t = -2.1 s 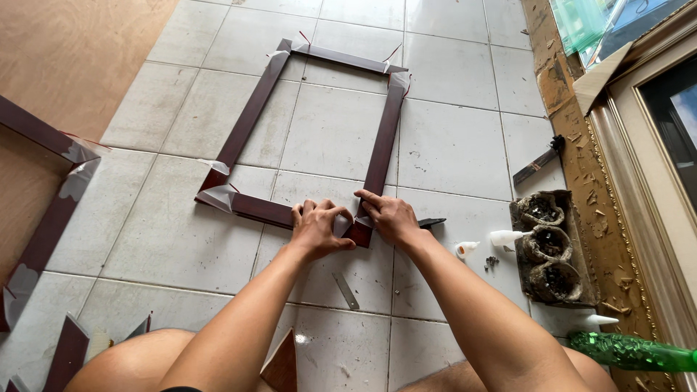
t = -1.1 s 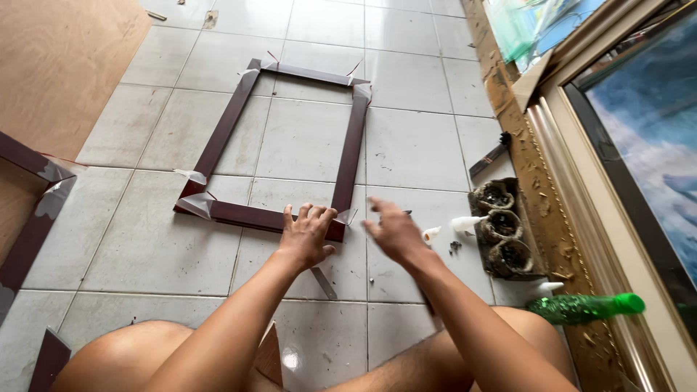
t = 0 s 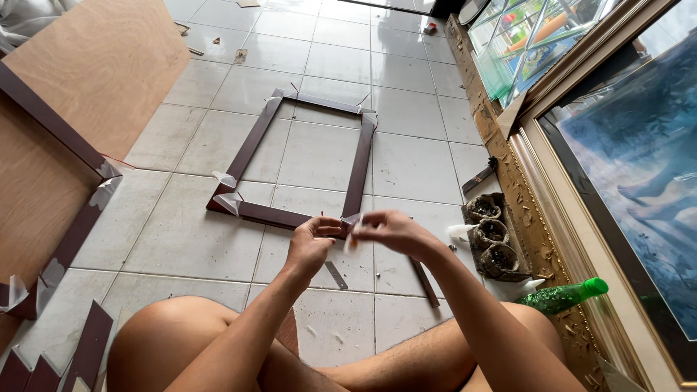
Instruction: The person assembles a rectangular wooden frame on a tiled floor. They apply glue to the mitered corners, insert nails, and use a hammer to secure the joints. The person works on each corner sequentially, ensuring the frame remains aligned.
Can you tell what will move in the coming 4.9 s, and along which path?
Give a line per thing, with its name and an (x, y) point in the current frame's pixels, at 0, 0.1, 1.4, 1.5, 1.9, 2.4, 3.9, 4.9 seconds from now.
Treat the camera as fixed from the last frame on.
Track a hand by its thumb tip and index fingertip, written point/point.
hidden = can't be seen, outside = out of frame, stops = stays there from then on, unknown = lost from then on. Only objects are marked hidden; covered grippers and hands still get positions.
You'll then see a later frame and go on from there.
small white glue bottle with pointed nozzle: (458, 231) (458, 231) (458, 231) (458, 231) (459, 231) (392, 235) (367, 236) (367, 233)
left hand: (330, 245)/(345, 221) (325, 242)/(335, 222) (338, 248)/(342, 235) (341, 248)/(345, 235) (345, 251)/(348, 239) (356, 254)/(358, 241) (343, 239)/(343, 223) (349, 238)/(359, 230)
right hand: (347, 234)/(350, 233) (359, 243)/(362, 252) (471, 229)/(478, 221) (462, 230)/(467, 227) (458, 226)/(461, 221) (393, 238)/(398, 229) (365, 236)/(365, 233) (360, 237)/(361, 234)

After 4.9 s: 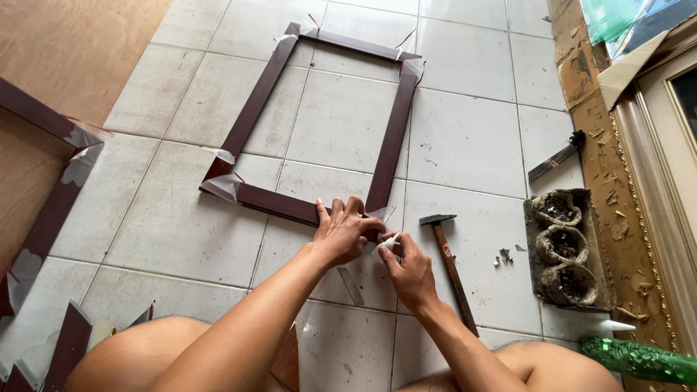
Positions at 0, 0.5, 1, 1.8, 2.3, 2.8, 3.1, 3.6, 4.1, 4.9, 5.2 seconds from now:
small white glue bottle with pointed nozzle: (389, 244) (388, 246) (395, 255) (390, 258) (390, 259) (392, 258) (391, 257) (392, 257) (393, 258) (473, 230) (475, 244)
right hand: (380, 247)/(382, 239) (379, 250)/(384, 239) (388, 262)/(396, 253) (389, 261)/(397, 263) (389, 260)/(394, 262) (388, 258)/(393, 263) (387, 259)/(393, 264) (387, 257)/(393, 263) (388, 257)/(394, 263) (465, 233)/(479, 223) (413, 236)/(432, 231)

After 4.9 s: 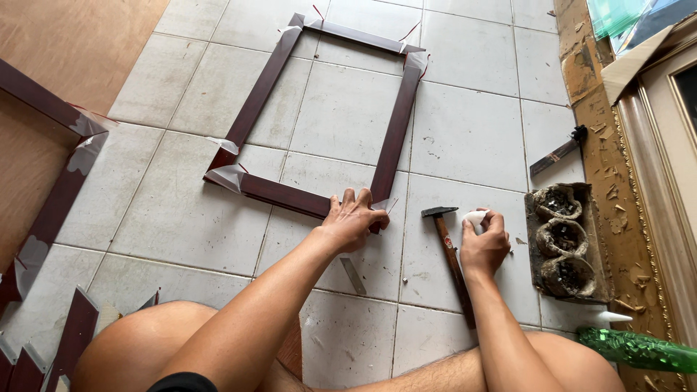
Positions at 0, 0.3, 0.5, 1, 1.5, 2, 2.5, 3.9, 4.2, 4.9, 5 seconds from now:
left hand: (367, 232)/(379, 228) (368, 232)/(380, 227) (369, 233)/(381, 229) (369, 230)/(381, 228) (371, 231)/(381, 228) (379, 234)/(381, 227) (379, 241)/(382, 226) (363, 188)/(355, 194) (360, 236)/(384, 218) (345, 229)/(372, 200) (334, 216)/(349, 189)
right hand: (467, 224)/(481, 214) (416, 225)/(434, 220) (375, 235)/(396, 229) (391, 233)/(395, 229) (420, 228)/(410, 220) stops

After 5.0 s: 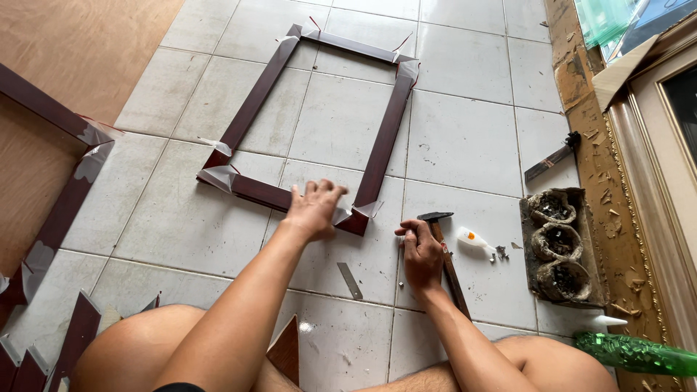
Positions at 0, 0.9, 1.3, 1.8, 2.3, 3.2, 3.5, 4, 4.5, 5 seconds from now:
dark maroon wooden picture frame: (315, 127) (316, 127) (306, 124) (298, 128) (300, 123) (300, 121) (294, 122) (296, 123) (291, 123) (300, 120)
flat metal cutter blade: (350, 281) (350, 281) (350, 281) (353, 269) (358, 279) (382, 211) (383, 219) (359, 230) (356, 270) (356, 270)
left hand: (331, 221)/(346, 195) (321, 216)/(339, 208) (302, 223)/(324, 198) (288, 243)/(297, 238) (315, 240)/(320, 216) (317, 240)/(325, 215) (319, 224)/(318, 221) (318, 235)/(323, 217) (311, 212)/(288, 187) (294, 203)/(290, 204)
right hand: (411, 232)/(401, 228) (411, 232)/(402, 228) (351, 273)/(357, 262) (355, 272)/(357, 263) (356, 282)/(358, 274) (381, 221)/(378, 216) (386, 226)/(382, 219) (369, 241)/(361, 237) (344, 233)/(355, 230) (360, 199)/(365, 199)

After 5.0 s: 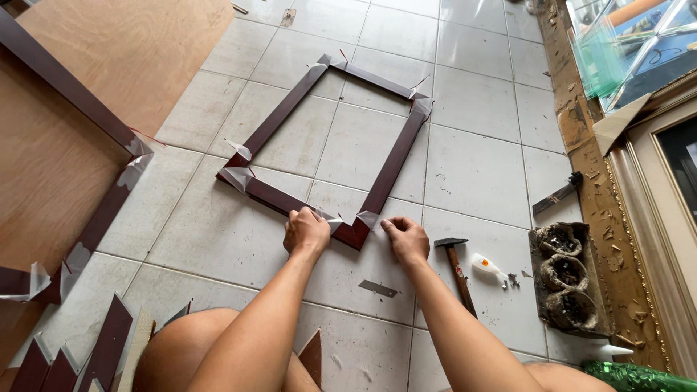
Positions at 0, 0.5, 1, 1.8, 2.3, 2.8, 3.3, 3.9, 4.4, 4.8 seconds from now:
dark maroon wooden picture frame: (332, 146) (330, 147) (335, 159) (335, 171) (339, 168) (341, 165) (351, 160) (350, 158) (355, 159) (363, 162)
left hand: (321, 221)/(316, 222) (315, 231)/(334, 214) (326, 246)/(345, 229) (330, 271)/(346, 244) (349, 266)/(358, 248) (354, 270)/(361, 240) (375, 276)/(367, 227) stops
right hand: (383, 222)/(387, 222) (399, 222)/(399, 223) (391, 214)/(391, 220) (383, 233)/(389, 229) (385, 240)/(394, 237) (386, 239)/(399, 224) (373, 245)/(384, 215) (365, 242)/(376, 218) (383, 225)/(374, 218) (385, 231)/(378, 221)

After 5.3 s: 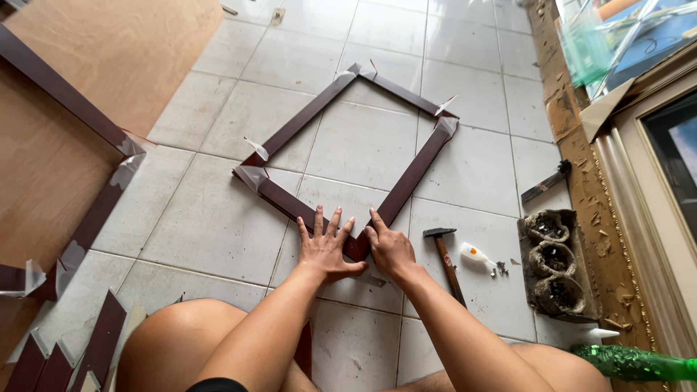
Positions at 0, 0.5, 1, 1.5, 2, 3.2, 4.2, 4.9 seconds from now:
dark maroon wooden picture frame: (351, 154) (351, 192) (351, 192) (351, 192) (350, 152) stops
left hand: (367, 267)/(352, 220) (351, 241)/(330, 197) (353, 236)/(333, 184) (373, 265)/(345, 209) (375, 274)/(345, 223) (366, 261)/(349, 220) (362, 265)/(350, 220) (363, 266)/(351, 220)
right hand: (368, 227)/(371, 210) (374, 201)/(389, 193) (383, 187)/(397, 175) (380, 224)/(382, 208) (362, 222)/(359, 220) (367, 230)/(361, 217) (375, 229)/(376, 208) (480, 260)/(486, 256)

